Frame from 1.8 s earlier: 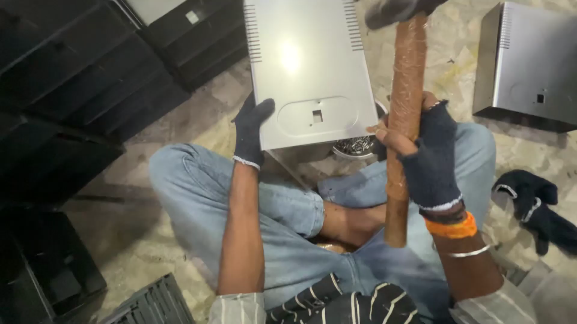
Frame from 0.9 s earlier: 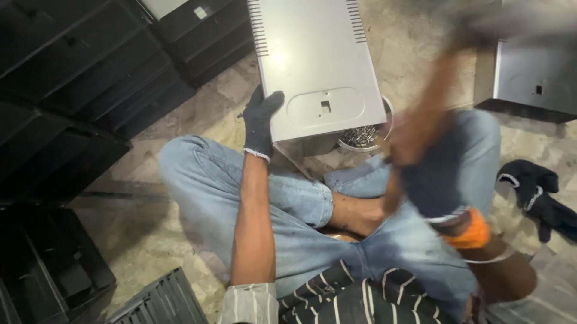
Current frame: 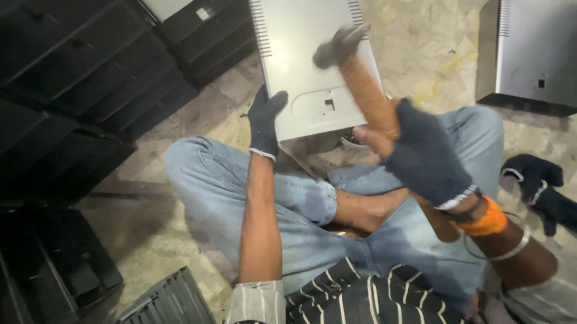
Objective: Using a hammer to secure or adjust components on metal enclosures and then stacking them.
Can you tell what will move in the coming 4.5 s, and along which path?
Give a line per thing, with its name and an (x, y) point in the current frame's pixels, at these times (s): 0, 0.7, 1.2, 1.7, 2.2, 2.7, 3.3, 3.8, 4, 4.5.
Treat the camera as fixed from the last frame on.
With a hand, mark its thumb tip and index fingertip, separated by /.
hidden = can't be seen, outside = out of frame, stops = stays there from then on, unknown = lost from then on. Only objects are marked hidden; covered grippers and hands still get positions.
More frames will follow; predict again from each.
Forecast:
wooden-handled hammer: (374, 108) (516, 77) (472, 51) (398, 107) (385, 51) (398, 84) stops
vented metal enclosure cover: (317, 61) (320, 60) (320, 61) (317, 58) (317, 62) (321, 62) (313, 41) (281, 6) outside outside
left hand: (283, 95)/(282, 80) (283, 96)/(281, 79) (285, 97)/(282, 81) (282, 92)/(284, 77) (282, 99)/(279, 82) (282, 101)/(281, 87) (270, 101)/(272, 85) (263, 98)/(275, 85) (271, 72)/(292, 60) (234, 35)/(238, 22)
right hand: (357, 134)/(377, 131) (417, 119)/(427, 115) (428, 70)/(436, 67) (374, 118)/(394, 119) (386, 72)/(394, 61) (396, 78)/(399, 77) (371, 74)/(383, 46) (438, 10)/outside (346, 100)/(345, 29) outside

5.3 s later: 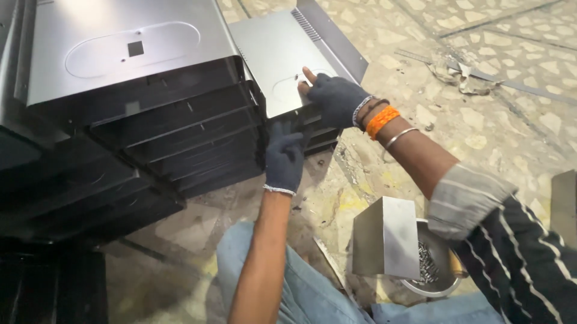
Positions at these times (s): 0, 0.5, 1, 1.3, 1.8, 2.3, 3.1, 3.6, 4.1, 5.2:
vented metal enclosure cover: (290, 59) (286, 66) (289, 66) (298, 91) stops
small metal rivet: hidden hidden hidden hidden hidden hidden hidden hidden (411, 257) (394, 261)
left hand: (293, 140)/(285, 118) (296, 135)/(284, 100) (292, 140)/(283, 113) (309, 148)/(304, 128) (359, 202)/(356, 188) (354, 224)/(350, 209) (362, 227)/(357, 210) stops
right hand: (319, 107)/(301, 82) (319, 104)/(306, 81) (317, 104)/(309, 88) (417, 162)/(420, 159) (427, 271)/(430, 267) (411, 276)/(423, 264) (414, 267)/(417, 262) (421, 273)/(421, 268) (431, 270)/(438, 270) (419, 283)/(417, 278)

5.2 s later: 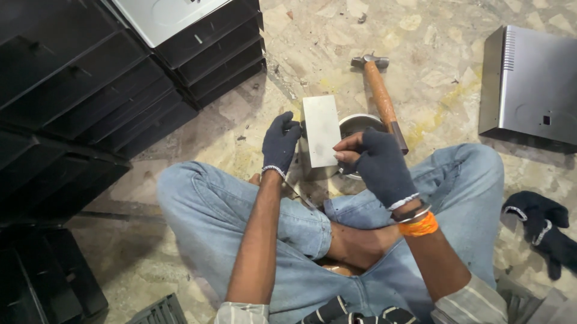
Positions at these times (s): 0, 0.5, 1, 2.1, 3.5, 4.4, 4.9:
vented metal enclosure cover: (538, 86) (538, 86) (538, 86) (538, 86) (538, 86) (568, 101) outside
small metal rivet: (334, 151) (315, 153) (325, 160) stops
small metal rivet: hidden hidden hidden (327, 126) (351, 128) stops
left hand: (297, 129)/(290, 114) (298, 128)/(291, 115) (297, 128)/(290, 114) (295, 125)/(290, 112) (337, 93)/(336, 75) (537, 144)/(542, 126) (519, 132)/(517, 117)
right hand: (339, 153)/(338, 150) (323, 160)/(312, 151) (352, 142)/(352, 127) (330, 132)/(332, 120) (425, 133)/(429, 132) (567, 132)/(555, 120) outside

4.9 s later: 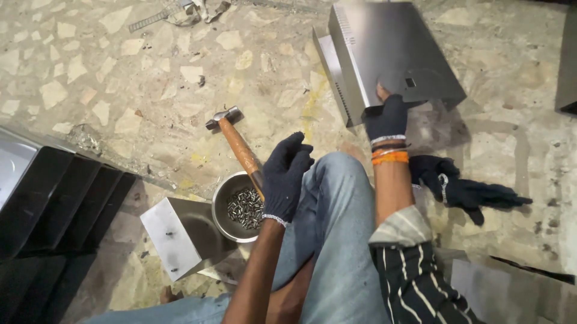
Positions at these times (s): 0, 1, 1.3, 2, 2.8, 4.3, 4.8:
vented metal enclosure cover: (395, 54) outside (25, 231) (110, 221) (124, 223) (124, 216) (125, 216)
left hand: (304, 153)/(301, 137) outside/(4, 236) (20, 275)/(29, 251) (101, 262)/(112, 239) (111, 263)/(120, 239) (114, 254)/(126, 235) (122, 253)/(131, 238)
right hand: (382, 86)/(379, 83) (207, 200)/(201, 152) (142, 215)/(126, 167) (199, 252)/(199, 213) (210, 251)/(213, 214) (205, 243)/(207, 209) (203, 243)/(202, 210)

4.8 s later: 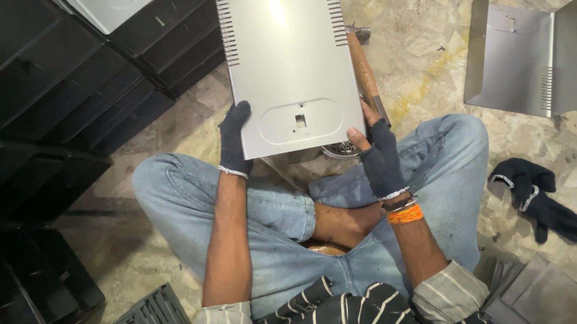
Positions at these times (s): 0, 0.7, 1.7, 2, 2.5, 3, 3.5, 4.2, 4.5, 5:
wooden-handled hammer: (364, 74) (364, 74) (364, 74) (364, 74) (364, 74) (363, 70) (389, 60) (351, 129) (337, 142) (334, 143)
left hand: (244, 108)/(250, 100) (244, 110)/(249, 101) (245, 108)/(251, 100) (245, 108)/(250, 99) (246, 111)/(250, 102) (243, 108)/(249, 101) (240, 102)/(250, 95) (238, 102)/(246, 88) (239, 102)/(246, 88) (242, 101)/(249, 91)
right hand: (350, 131)/(357, 102) (352, 129)/(359, 103) (353, 129)/(358, 101) (353, 127)/(360, 101) (384, 93)/(391, 89) (363, 103)/(377, 95) (389, 132)/(416, 93) (329, 137)/(347, 122) (320, 149)/(330, 122) (316, 149)/(331, 124)

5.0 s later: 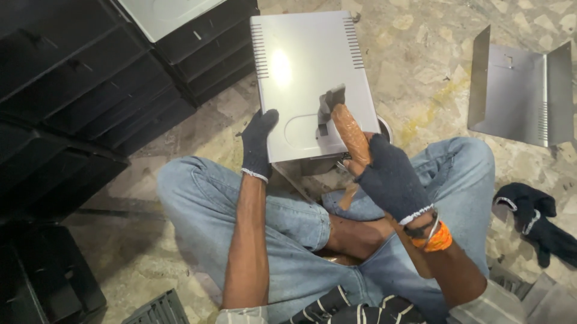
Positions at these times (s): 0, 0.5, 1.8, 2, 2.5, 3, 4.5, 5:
wooden-handled hammer: (362, 157) (355, 182) (493, 88) (364, 166) (367, 174) (404, 121) (379, 95) (375, 91)
right hand: (346, 162)/(359, 139) (345, 185)/(351, 160) (387, 161)/(400, 151) (346, 177)/(369, 166) (357, 178)/(365, 166) (383, 140)/(389, 131) (382, 116)/(387, 105) (383, 114)/(376, 112)

